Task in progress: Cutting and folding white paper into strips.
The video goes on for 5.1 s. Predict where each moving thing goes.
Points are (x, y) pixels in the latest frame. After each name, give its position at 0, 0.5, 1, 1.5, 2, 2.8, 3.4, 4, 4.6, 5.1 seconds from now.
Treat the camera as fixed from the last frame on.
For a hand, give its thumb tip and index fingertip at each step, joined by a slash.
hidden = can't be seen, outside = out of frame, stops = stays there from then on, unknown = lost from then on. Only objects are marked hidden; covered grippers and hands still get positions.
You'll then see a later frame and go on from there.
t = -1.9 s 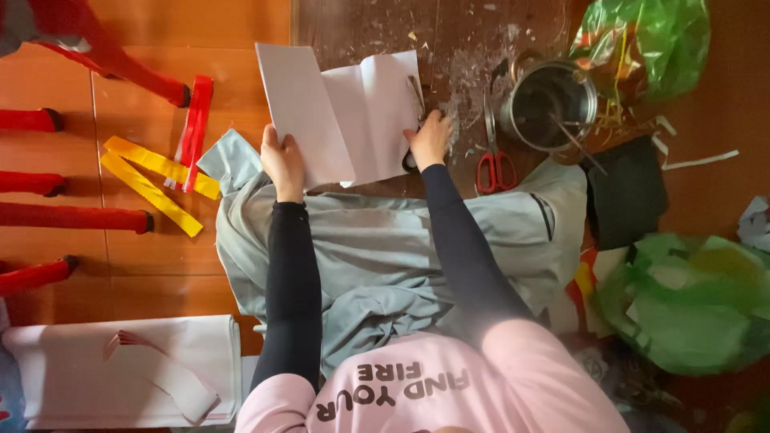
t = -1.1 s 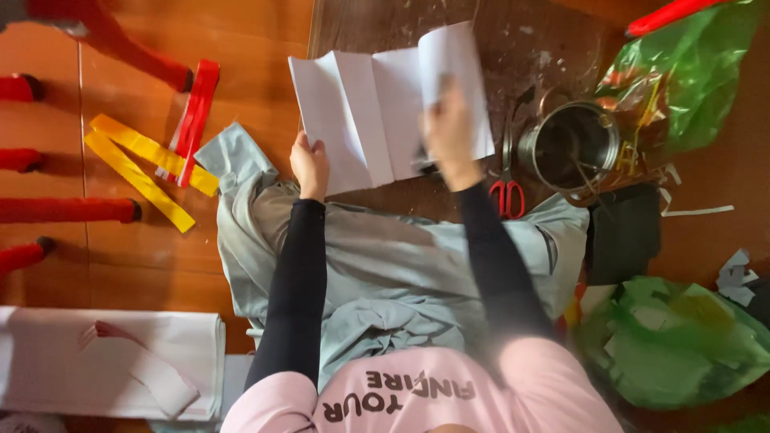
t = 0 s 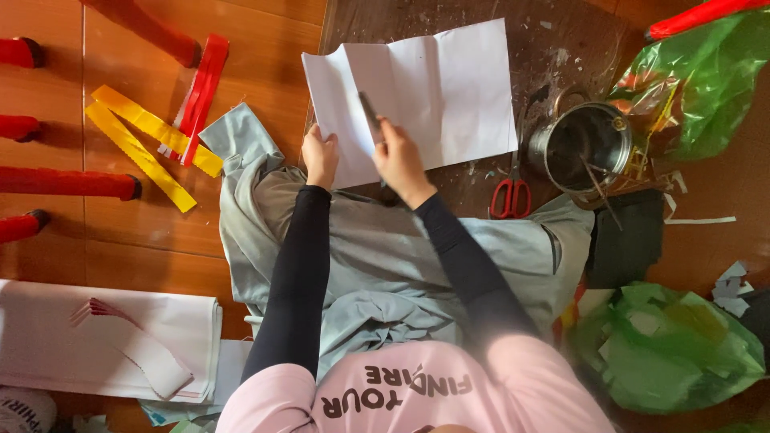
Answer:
creased white paper sheet: (411, 102) (418, 101) (433, 88) (446, 98) (444, 99) (450, 124) (451, 137) (460, 135) (453, 126) (428, 112)
black-handled scissors: (380, 149) (456, 135) stops
red-handled scissors: (513, 180) (513, 180) (513, 180) (513, 180) (513, 180) (525, 194) (431, 251) (426, 197) (405, 205) (271, 351)
left hand: (334, 133)/(331, 126) (327, 133)/(323, 121) (331, 128)/(328, 117) (362, 142)/(364, 131) (364, 154)/(367, 153) (364, 153)/(360, 151) (364, 157)/(359, 157) (364, 158)/(362, 152) (362, 162)/(356, 155) (358, 141)/(354, 136)
right hand: (380, 142)/(380, 119) (460, 101)/(464, 91) (512, 75)/(526, 64) (419, 113)/(410, 92) (381, 134)/(392, 98) (508, 191)/(528, 162) (424, 251)/(414, 253) (392, 211)/(377, 223) (388, 213)/(374, 226) (360, 232)/(363, 243)

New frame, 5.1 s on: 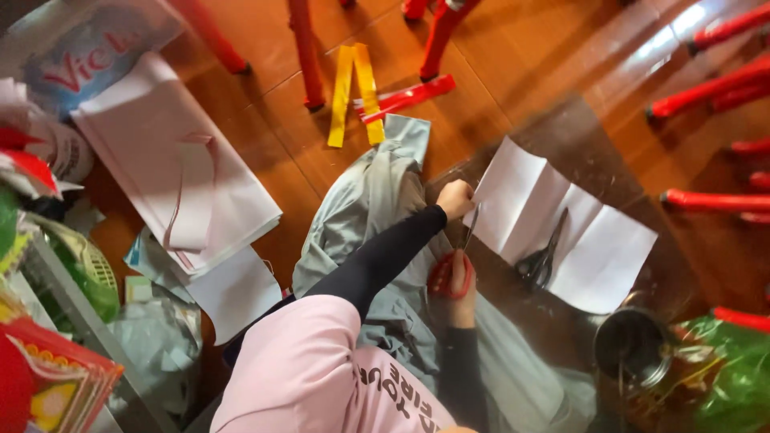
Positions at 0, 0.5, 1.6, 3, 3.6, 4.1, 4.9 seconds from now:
creased white paper sheet: (562, 225) (548, 238) (548, 238) (572, 230) (572, 226) stops
red-handled scissors: (461, 253) (453, 267) (459, 258) (485, 230) (492, 215) (490, 211) (498, 188)
bunch of white paper strips: hidden hidden hidden hidden hidden (470, 202) (480, 188)
left hand: (473, 203)/(473, 197) (408, 187)/(393, 182) (297, 251)/(290, 252) (486, 175)/(471, 184) (488, 173)/(473, 184) (494, 153)/(492, 147) (505, 142)/(492, 152)
right hand: (448, 257)/(440, 267) (463, 251)/(446, 260) (460, 254)/(447, 254) (467, 233)/(451, 238) (482, 219)/(461, 230) (471, 213)/(458, 218) (483, 191)/(470, 198)

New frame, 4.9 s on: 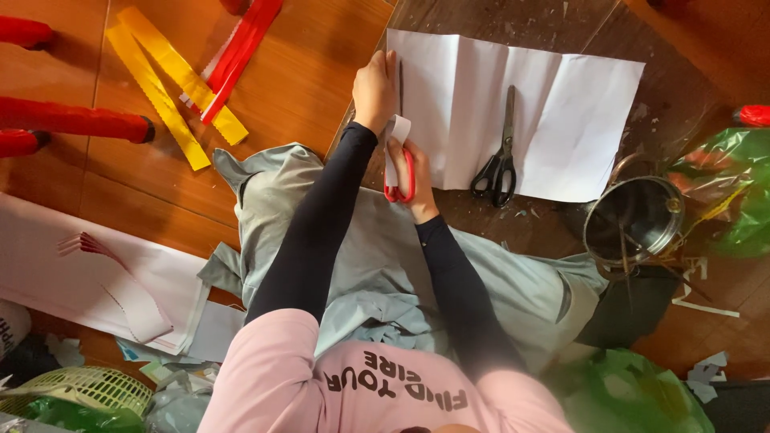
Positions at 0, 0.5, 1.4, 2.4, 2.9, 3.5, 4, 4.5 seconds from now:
creased white paper sheet: (508, 115) (514, 116) (547, 174) stops
red-handled scissors: (401, 142) (405, 110) (559, 168) (555, 240) (428, 266) (428, 258) (432, 255) (426, 264)
bunch of white paper strips: (395, 123) (394, 101) (425, 178) (457, 175) (425, 157) (424, 153) (426, 158) (417, 172)
left hand: (392, 51)/(385, 70) (393, 47)/(385, 72) (467, 102)/(454, 119) (453, 186)/(458, 200) (420, 147)/(438, 156) (417, 146)/(438, 161) (417, 142)/(436, 163) (413, 141)/(426, 161)
right hand: (393, 141)/(386, 150) (398, 110)/(393, 117) (519, 186)/(530, 155) (537, 231)/(538, 226) (413, 281)/(422, 262) (411, 264)/(418, 257) (416, 267)/(419, 261) (410, 272)/(416, 266)

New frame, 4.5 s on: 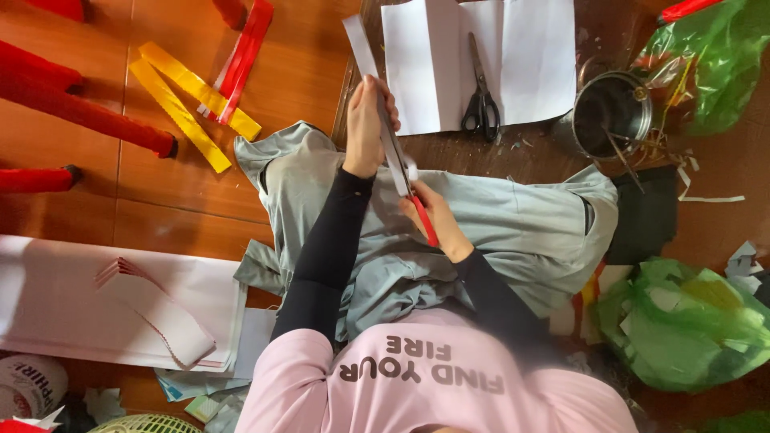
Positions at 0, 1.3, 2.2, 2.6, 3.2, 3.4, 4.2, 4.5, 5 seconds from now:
red-handled scissors: (410, 192) (409, 192) (436, 170) (446, 155) (437, 149) (422, 185) (409, 181) (409, 180) (406, 189)
bunch of white paper strips: (379, 106) (398, 158) (430, 154) (439, 141) (394, 65) (366, 73) (367, 83) (370, 86) (366, 105)
left hand: (367, 76)/(384, 93) (372, 81)/(387, 98) (428, 109)/(427, 116) (448, 134)/(449, 136) (393, 80)/(403, 89) (362, 70)/(372, 77) (354, 69)/(372, 81) (351, 69)/(375, 83) (348, 66)/(363, 79)
right hand: (397, 202)/(402, 198) (399, 199)/(409, 202) (420, 175)/(427, 173) (430, 160)/(435, 152) (437, 146)/(421, 150) (411, 198)/(408, 185) (397, 187)/(407, 185) (396, 193)/(406, 184) (396, 202)/(405, 189)

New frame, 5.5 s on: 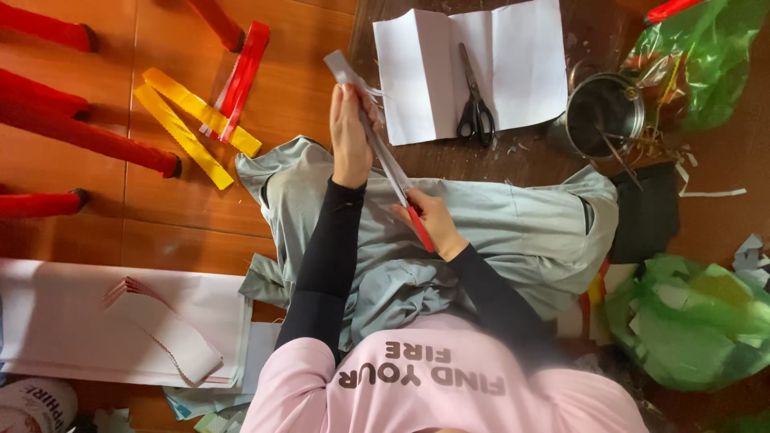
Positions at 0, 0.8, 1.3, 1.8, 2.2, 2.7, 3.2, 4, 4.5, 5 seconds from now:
red-handled scissors: (407, 204) (409, 200) (413, 195) (403, 193) (404, 183) (402, 186) (410, 185) (412, 177) (531, 164) (451, 133)
bunch of white paper strips: (369, 126) (395, 143) (413, 141) (468, 141) (482, 148) (474, 145) (434, 155) (447, 158) (416, 104) (403, 148)
left hand: (347, 85)/(359, 96) (359, 92)/(376, 107) (383, 97)/(398, 105) (370, 101)/(370, 105) (384, 113)/(385, 115) (380, 111)/(382, 116) (394, 120)/(394, 123) (398, 118)/(397, 123) (397, 113)/(395, 112) (413, 145)/(414, 136)
right hand: (395, 207)/(405, 202) (397, 209)/(405, 198) (404, 196)/(405, 189) (391, 200)/(402, 190) (389, 187)/(401, 183) (388, 188)/(399, 191) (394, 188)/(405, 167) (398, 178)/(411, 162) (509, 159)/(513, 160) (427, 138)/(438, 116)

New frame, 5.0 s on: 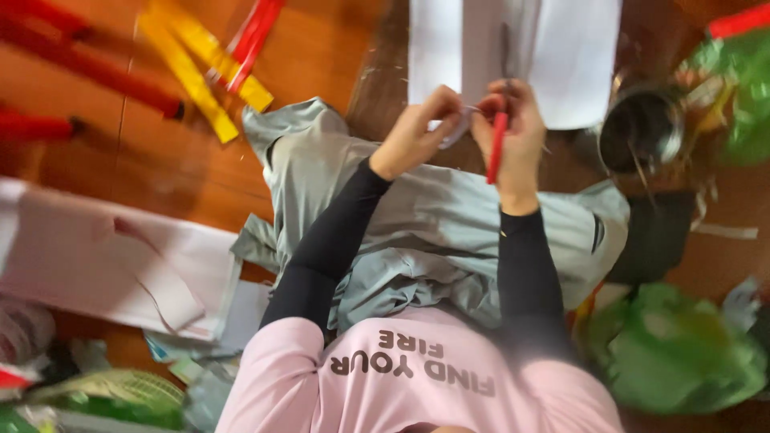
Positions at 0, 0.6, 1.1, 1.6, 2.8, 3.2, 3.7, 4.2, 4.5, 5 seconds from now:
red-handled scissors: (500, 111) (546, 92) (478, 136) (468, 149) (454, 78) (465, 86) (442, 178) (430, 141) (430, 143) (424, 150)
bunch of white paper strips: (455, 123) (378, 7) (211, 66) (282, 59) stops
yellow paper strip: (214, 54) (214, 54) (163, 59) (170, 48) (176, 56) stops
left hand: (456, 118)/(458, 109) (385, 56)/(385, 34) (226, 85)/(223, 67) (265, 59)/(246, 33) (422, 82)/(416, 85) (410, 102)/(401, 103) (412, 90)/(409, 96) stops
right hand: (473, 112)/(490, 89) (510, 94)/(530, 76) (461, 144)/(465, 135) (453, 154)/(458, 146) (454, 91)/(462, 74) (452, 96)/(467, 87) (451, 174)/(429, 192) (432, 139)/(416, 158) (427, 141)/(416, 156) (415, 149)/(417, 164)

